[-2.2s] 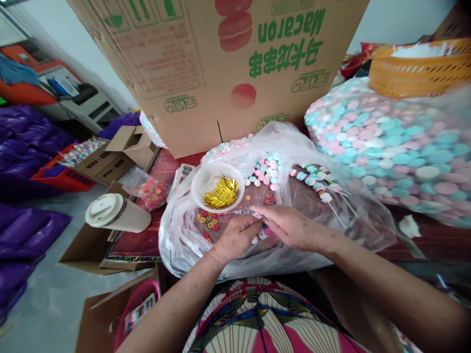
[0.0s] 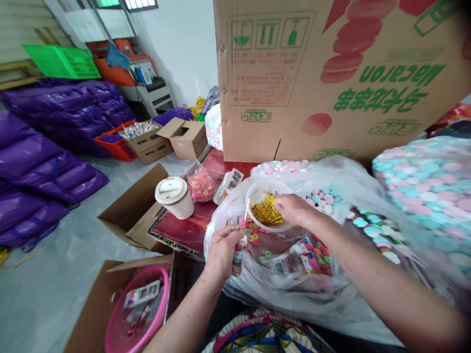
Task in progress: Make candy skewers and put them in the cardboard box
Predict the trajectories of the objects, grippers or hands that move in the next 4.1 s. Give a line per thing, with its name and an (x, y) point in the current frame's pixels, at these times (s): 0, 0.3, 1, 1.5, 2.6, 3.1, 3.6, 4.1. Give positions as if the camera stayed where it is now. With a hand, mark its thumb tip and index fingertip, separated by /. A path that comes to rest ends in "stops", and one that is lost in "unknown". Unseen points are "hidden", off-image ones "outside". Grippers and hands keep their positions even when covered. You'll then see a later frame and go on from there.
wrapped pastel candy skewer: (239, 251) (255, 251) (264, 259) (284, 275) (334, 232) hidden hidden hidden
gold twist tie: hidden (266, 231) (273, 235) (292, 247) hidden hidden hidden hidden
left hand: (247, 229)/(244, 231) (266, 229)/(263, 232) (275, 240)/(275, 246) (297, 251)/(286, 240) (335, 247)/(323, 246) (366, 289)/(351, 270) (299, 254)/(288, 245) (316, 251)/(320, 248)
right hand: (272, 208)/(279, 217) (274, 235)/(281, 248) (271, 239)/(274, 247) (294, 253)/(296, 266) (323, 263)/(330, 280) unknown

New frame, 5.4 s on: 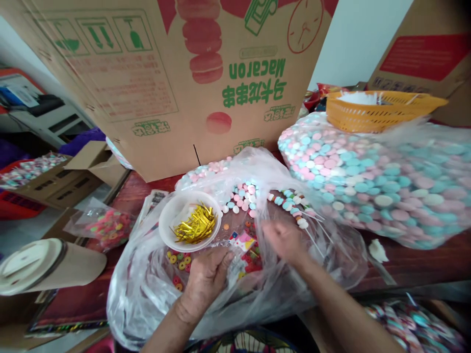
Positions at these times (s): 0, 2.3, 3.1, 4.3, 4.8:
pastel candy skewer: (295, 213) (264, 277) (255, 281) (226, 299) (223, 290)
clear printed candy wrapper: (238, 250) (254, 283) (248, 288) (230, 297) (220, 281)
left hand: (230, 255)/(234, 259) (278, 313)/(268, 274) (260, 339)/(245, 314) (234, 286)/(229, 305) (220, 294)/(223, 301)

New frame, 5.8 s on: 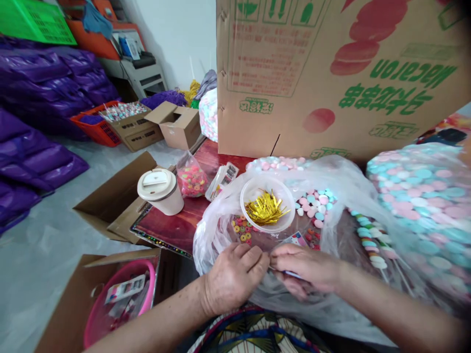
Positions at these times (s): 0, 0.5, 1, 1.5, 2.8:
pastel candy skewer: (290, 277) (238, 251) (240, 257) (238, 249) (295, 291)
clear printed candy wrapper: (290, 277) (239, 245) (240, 251) (238, 243) (297, 286)
gold twist tie: hidden hidden hidden (267, 208) (305, 265)
left hand: (261, 266)/(267, 263) (245, 233)/(244, 238) (248, 234)/(243, 236) (246, 225)/(244, 228) (314, 272)/(302, 267)
right hand: (268, 248)/(274, 269) (279, 211)/(278, 216) (254, 209)/(257, 206) (265, 212)/(265, 218) (307, 270)/(315, 284)

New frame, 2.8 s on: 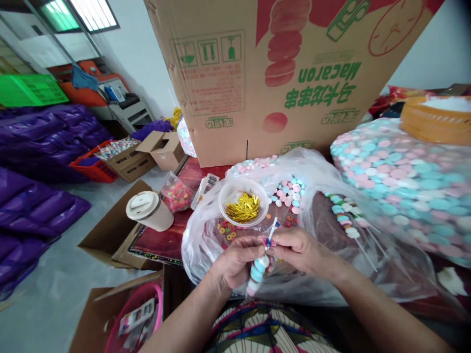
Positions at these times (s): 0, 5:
left hand: (268, 249)/(267, 249) (271, 237)/(268, 248)

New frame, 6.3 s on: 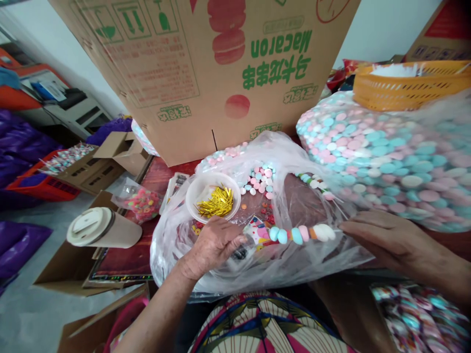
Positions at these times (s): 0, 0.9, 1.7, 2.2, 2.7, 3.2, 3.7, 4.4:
pastel candy skewer: (294, 234) (276, 244) (272, 234) (274, 241) (271, 244) (269, 239) (269, 257) (266, 246)
clear printed candy wrapper: (247, 242) (265, 245) (265, 236) (257, 244) (262, 244) (266, 240) (269, 258) (270, 244)
left hand: (246, 240)/(242, 244) (285, 265)/(272, 252) (282, 262)/(275, 211) (258, 279)/(250, 264) (272, 263)/(263, 250) (283, 257)/(275, 240) (287, 295)/(289, 266) (285, 255)/(279, 259)
right hand: (353, 232)/(336, 232) (316, 239)/(310, 247) (305, 233)/(306, 242) (328, 231)/(310, 233) (317, 243)/(306, 246) (298, 238)/(291, 241) (305, 249)/(291, 251) (285, 236)/(262, 220)

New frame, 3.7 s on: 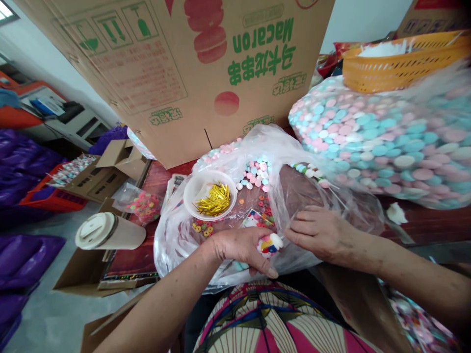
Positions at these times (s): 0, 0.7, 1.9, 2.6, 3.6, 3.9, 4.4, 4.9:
pastel candy skewer: (263, 247) (261, 237) (244, 237) (234, 263) (184, 265) (194, 242) (213, 245) (217, 244)
clear printed candy wrapper: (263, 248) (265, 235) (245, 233) (235, 260) (184, 260) (193, 240) (213, 245) (217, 241)
gold twist tie: hidden hidden hidden hidden (207, 197) (204, 208) (207, 215) (219, 219)
left hand: (280, 281)/(283, 254) (279, 244)/(275, 248) (248, 229)/(248, 233) unknown
right hand: (297, 236)/(284, 239) (279, 226)/(255, 213) (249, 229)/(251, 234) (252, 242)/(238, 238) (211, 198)/(213, 201) (205, 210)/(205, 209) (219, 218)/(206, 215) (224, 221)/(220, 209)

